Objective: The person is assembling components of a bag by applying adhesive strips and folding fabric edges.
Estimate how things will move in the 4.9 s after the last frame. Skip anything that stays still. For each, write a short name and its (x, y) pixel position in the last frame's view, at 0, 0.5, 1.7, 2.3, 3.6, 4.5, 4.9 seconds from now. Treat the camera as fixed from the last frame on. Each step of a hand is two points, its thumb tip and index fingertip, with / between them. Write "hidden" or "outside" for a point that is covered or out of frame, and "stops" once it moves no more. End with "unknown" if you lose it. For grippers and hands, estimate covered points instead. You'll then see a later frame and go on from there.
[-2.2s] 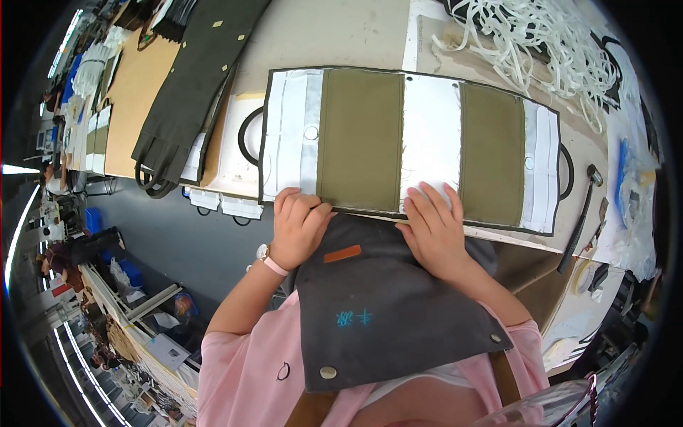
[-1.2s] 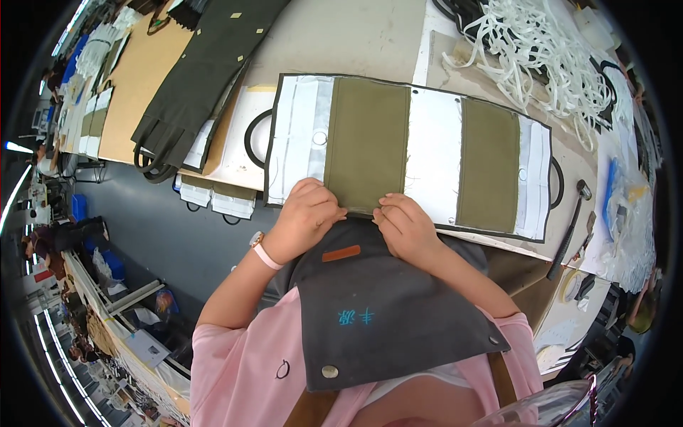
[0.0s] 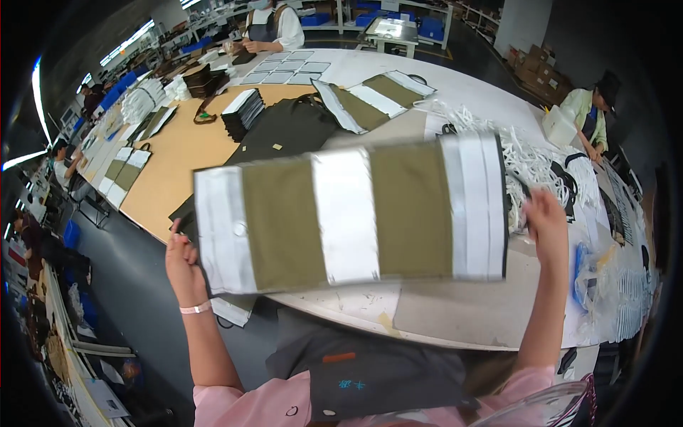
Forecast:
olive and white striped bag panel: (346, 217) (268, 169) stops
olive and white striped bag panel: (377, 100) (377, 100) (285, 241) (210, 174) (439, 296) stops
white adhesive strip: hidden hidden hidden hidden hidden (462, 212) (479, 219)
left hand: (177, 234)/(175, 221) (179, 227)/(156, 218) (58, 134)/(75, 102) (131, 175)/(144, 150) (468, 184)/(474, 175) (463, 188)/(466, 173) (476, 178)/(472, 163)
right hand: (525, 203)/(526, 195) (481, 408)/outside (414, 265)/(380, 267) (386, 260)/(365, 275) (476, 218)/(478, 218) (468, 221)/(473, 224) (498, 221)/(497, 217)

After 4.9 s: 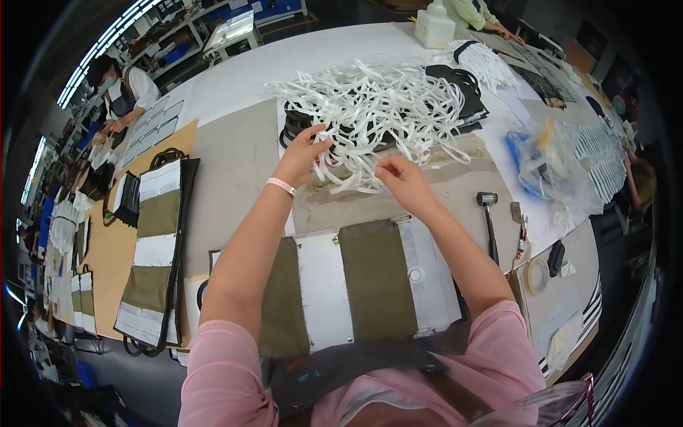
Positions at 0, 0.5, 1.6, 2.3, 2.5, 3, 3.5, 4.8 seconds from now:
white adhesive strip: (357, 179) (334, 190) (381, 217) (394, 224) (371, 247) (355, 253) (359, 244) (384, 232)
left hand: (332, 141)/(325, 126) (314, 178)/(314, 173) (345, 185)/(358, 162) (349, 190)/(349, 173) (357, 198)/(352, 181) (363, 206)/(365, 198) (361, 207)/(370, 206) (341, 181)/(349, 178)
right hand: (376, 171)/(375, 167) (339, 232)/(332, 206) (403, 270)/(387, 257) (432, 259)/(422, 246) (372, 296)/(361, 289) (384, 235)/(377, 225) (391, 161)/(398, 164) (376, 246)/(385, 243)

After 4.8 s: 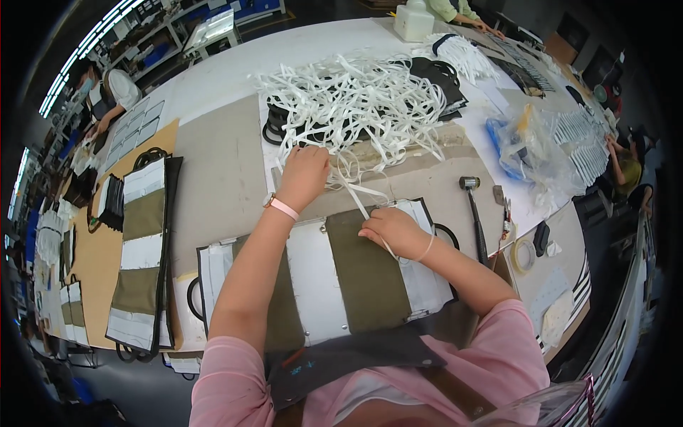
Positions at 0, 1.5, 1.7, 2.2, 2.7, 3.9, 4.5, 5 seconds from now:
white adhesive strip: (368, 219) (336, 316) (314, 307) (306, 241) (314, 276) (295, 252) (300, 252) (301, 251)
left hand: (322, 172)/(330, 169) (303, 314)/(305, 305) (222, 300)/(220, 294) (218, 257)/(217, 255) (251, 301)/(255, 296) (230, 278)/(227, 276) (238, 299)/(232, 279) (246, 304)/(238, 277)
right hand: (361, 234)/(369, 230) (373, 344)/(385, 333) (412, 309)/(414, 309) (392, 220)/(403, 227) (384, 225)/(382, 212) (276, 269)/(255, 267) stops

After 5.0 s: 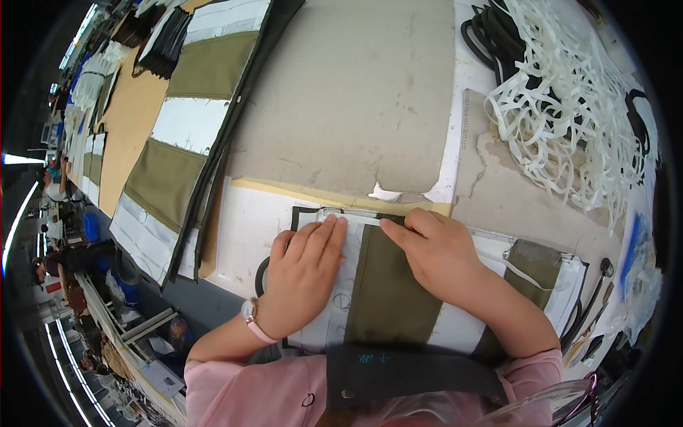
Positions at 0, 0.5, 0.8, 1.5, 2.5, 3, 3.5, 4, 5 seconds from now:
white adhesive strip: (459, 241) (444, 238) (450, 236) (463, 238) (480, 242) (478, 238) (484, 236) (483, 235) (492, 236)
left hand: (335, 261)/(343, 222) (353, 273)/(354, 224) (356, 271)/(365, 225) (396, 295)/(397, 228) (425, 294)/(447, 235) (422, 288)/(446, 234) (456, 264)/(476, 235) (481, 262)/(495, 245) (499, 275)/(524, 249)
right hand: (409, 246)/(385, 226) (467, 261)/(446, 240) (470, 256)/(449, 237) (493, 258)/(475, 236) (507, 249)/(512, 253) (508, 241)/(516, 249) (507, 240)/(516, 248) (544, 253)/(549, 261) (559, 264)/(564, 274)

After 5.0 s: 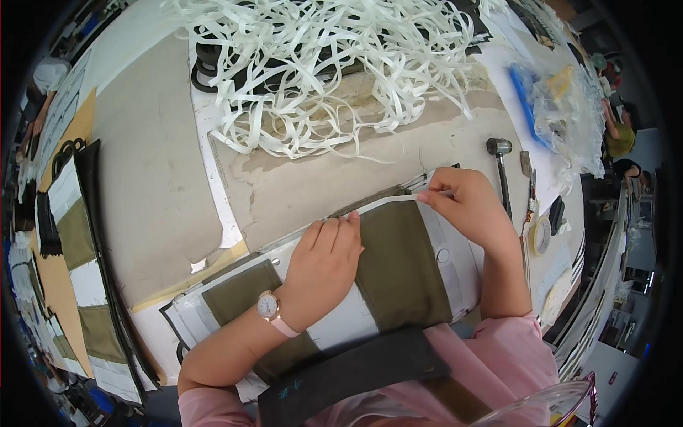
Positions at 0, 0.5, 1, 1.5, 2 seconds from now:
left hand: (355, 253)/(358, 216) (366, 242)/(375, 204) (386, 229)/(401, 198) (402, 224)/(413, 191) (420, 218)/(434, 180)
right hand: (418, 196)/(435, 199) (421, 184)/(432, 184) (438, 181)/(447, 182) (447, 177)/(452, 176) (448, 179)/(446, 172)

